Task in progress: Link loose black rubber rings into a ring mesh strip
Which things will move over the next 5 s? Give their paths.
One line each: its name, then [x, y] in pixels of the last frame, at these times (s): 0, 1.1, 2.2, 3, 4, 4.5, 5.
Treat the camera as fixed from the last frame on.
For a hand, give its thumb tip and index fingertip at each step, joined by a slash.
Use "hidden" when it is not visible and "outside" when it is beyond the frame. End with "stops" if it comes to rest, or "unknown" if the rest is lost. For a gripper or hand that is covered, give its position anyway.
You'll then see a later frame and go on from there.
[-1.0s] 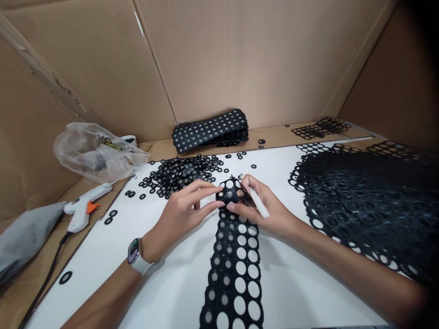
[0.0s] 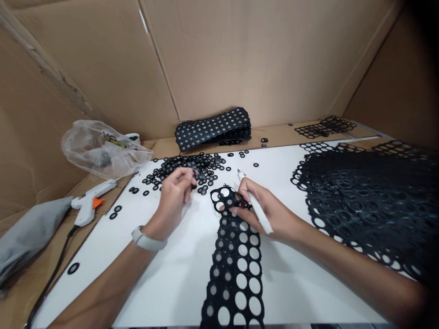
black rubber ring mesh strip: [235, 260] [234, 257] [239, 252] [242, 247] [246, 248] [253, 250] [257, 252]
white pen-shaped tool: [257, 207] [257, 204] [255, 198] [256, 201] [254, 200] [259, 190] [263, 190]
left hand: [197, 172]/[196, 176] [226, 199]/[231, 192] [173, 169]/[172, 158] [212, 191]/[225, 183] [187, 169]/[186, 158] [224, 201]/[225, 191] [226, 202]/[227, 190]
right hand: [235, 209]/[249, 201] [231, 205]/[250, 197] [233, 204]/[250, 191] [230, 204]/[250, 192] [228, 209]/[248, 194] [230, 197]/[250, 188] [232, 199]/[250, 190]

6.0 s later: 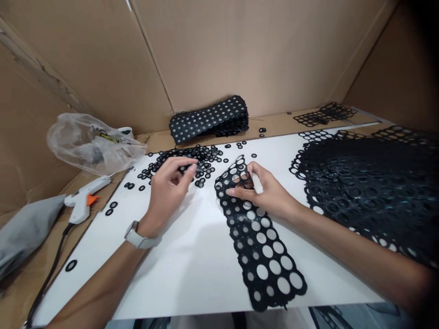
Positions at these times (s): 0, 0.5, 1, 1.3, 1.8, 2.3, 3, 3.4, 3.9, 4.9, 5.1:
black rubber ring mesh strip: [257, 236] [259, 245] [256, 238] [259, 237] [254, 232] [252, 231] [256, 229] [253, 224] [251, 220] [246, 220] [247, 224]
white pen-shaped tool: [256, 181] [256, 194] [253, 190] [253, 185] [259, 184] [257, 186] [256, 184] [259, 189] [256, 180] [256, 190] [257, 188]
left hand: [195, 168]/[197, 161] [226, 189]/[226, 197] [188, 164]/[191, 164] [221, 191]/[219, 186] [225, 197]/[228, 188] [183, 159]/[187, 159] [223, 197]/[225, 184] [205, 171]/[212, 178] [217, 187]/[219, 180] [208, 180]/[210, 175] [227, 196]/[230, 184]
right hand: [227, 189]/[247, 178] [224, 202]/[250, 189] [225, 195]/[248, 184] [225, 202]/[247, 180] [228, 197]/[250, 182] [228, 195]/[250, 182] [233, 194]/[245, 183] [234, 192]/[243, 186] [229, 189]/[243, 181] [230, 190]/[238, 184] [230, 193]/[239, 185]

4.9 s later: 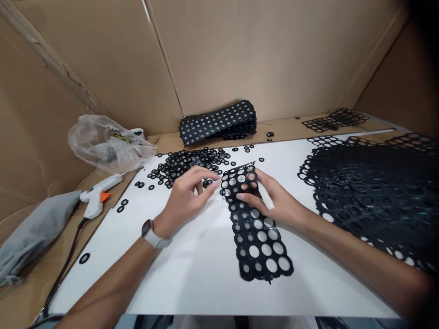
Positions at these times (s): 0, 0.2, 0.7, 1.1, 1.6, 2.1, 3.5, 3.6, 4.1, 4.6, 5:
black rubber ring mesh strip: [254, 224] [255, 228] [253, 230] [256, 232] [246, 223] [239, 232] [251, 219] [250, 218] [251, 206] stops
white pen-shaped tool: [265, 195] [267, 192] [262, 205] [259, 194] [268, 191] [261, 209] [266, 203] [264, 206] [266, 194] [264, 185] [273, 187]
left hand: [217, 182]/[219, 178] [235, 199]/[238, 187] [205, 167]/[207, 169] [230, 192]/[230, 188] [232, 198]/[235, 191] [227, 190]/[222, 205] [232, 190]/[227, 199] [227, 184]/[223, 197] [190, 159]/[191, 163] [226, 190]/[230, 173] [228, 193]/[235, 179]
right hand: [239, 194]/[247, 188] [239, 196]/[247, 189] [236, 201]/[244, 198] [237, 206]/[247, 190] [235, 200]/[248, 188] [232, 204]/[254, 197] [237, 201]/[250, 196] [237, 200]/[248, 197] [242, 190]/[248, 184] [242, 193]/[253, 179] [239, 190]/[262, 182]

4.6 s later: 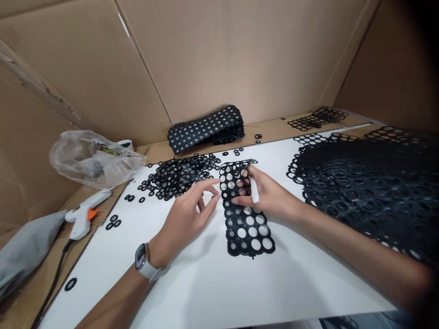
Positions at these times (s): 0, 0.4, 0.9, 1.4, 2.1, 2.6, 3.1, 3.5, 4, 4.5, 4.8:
black rubber ring mesh strip: [244, 212] [242, 209] [234, 208] [240, 210] [242, 206] [235, 209] [237, 208] [235, 204] [234, 205] [231, 209] [230, 205]
white pen-shaped tool: [254, 189] [260, 191] [259, 204] [255, 192] [258, 185] [255, 200] [247, 194] [255, 192] [251, 196] [254, 205] [251, 199]
left hand: [216, 198]/[220, 180] [219, 200]/[224, 186] [211, 186]/[213, 198] [195, 179]/[199, 181] [217, 195]/[219, 184] [209, 185]/[207, 200] [195, 182]/[198, 174] [221, 197]/[222, 193] [188, 175]/[190, 169] [217, 189]/[219, 206] [171, 166]/[178, 170]
right hand: [233, 199]/[243, 184] [227, 198]/[250, 186] [229, 202]/[250, 197] [230, 194]/[248, 188] [230, 188]/[243, 184] [225, 203]/[239, 195] [233, 205]/[241, 190] [228, 198]/[239, 190] [228, 201]/[237, 192] [225, 205]/[243, 196] [226, 203]/[245, 193]

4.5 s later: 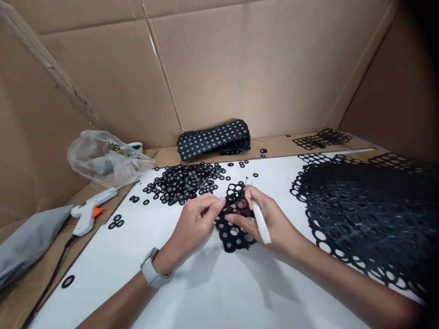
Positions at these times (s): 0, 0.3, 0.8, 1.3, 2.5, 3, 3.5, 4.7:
black rubber ring mesh strip: [236, 219] [235, 215] [237, 207] [233, 207] [240, 205] [237, 203] stops
white pen-shaped tool: [259, 218] [257, 212] [257, 201] [258, 219] [263, 199] [262, 203] [262, 202] [264, 196]
left hand: [224, 198]/[225, 215] [181, 172]/[186, 175] [219, 203]/[225, 197] [219, 195]/[214, 214] [225, 203]/[228, 197] [192, 178]/[194, 179] [227, 212]/[230, 199] [225, 207]/[225, 197]
right hand: [231, 214]/[249, 208] [232, 213]/[251, 205] [234, 214]/[249, 198] [231, 218]/[250, 208] [235, 200]/[249, 197] [236, 202]/[250, 200] [232, 209]/[254, 199] [240, 194]/[256, 195]

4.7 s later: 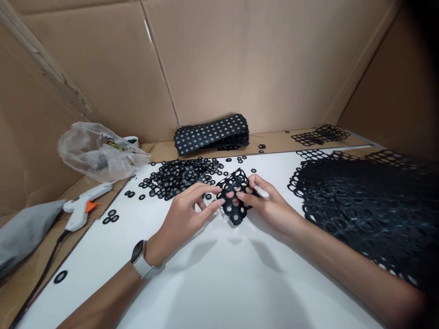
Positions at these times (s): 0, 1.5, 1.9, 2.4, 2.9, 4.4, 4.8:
black rubber ring mesh strip: [234, 197] [237, 194] [235, 191] [235, 184] [231, 185] [231, 188] [227, 193]
white pen-shaped tool: [261, 191] [262, 189] [261, 189] [264, 194] [264, 190] [262, 203] [260, 206]
left hand: [222, 202]/[222, 193] [232, 209]/[231, 201] [227, 202]/[220, 195] [225, 200]/[225, 196] [192, 175]/[193, 172] [227, 205]/[227, 200] [210, 186]/[211, 198]
right hand: [237, 189]/[253, 190] [235, 192]/[256, 187] [234, 196]/[254, 186] [232, 201]/[251, 192] [235, 198]/[255, 188] [233, 203]/[253, 198] [233, 210]/[251, 199]

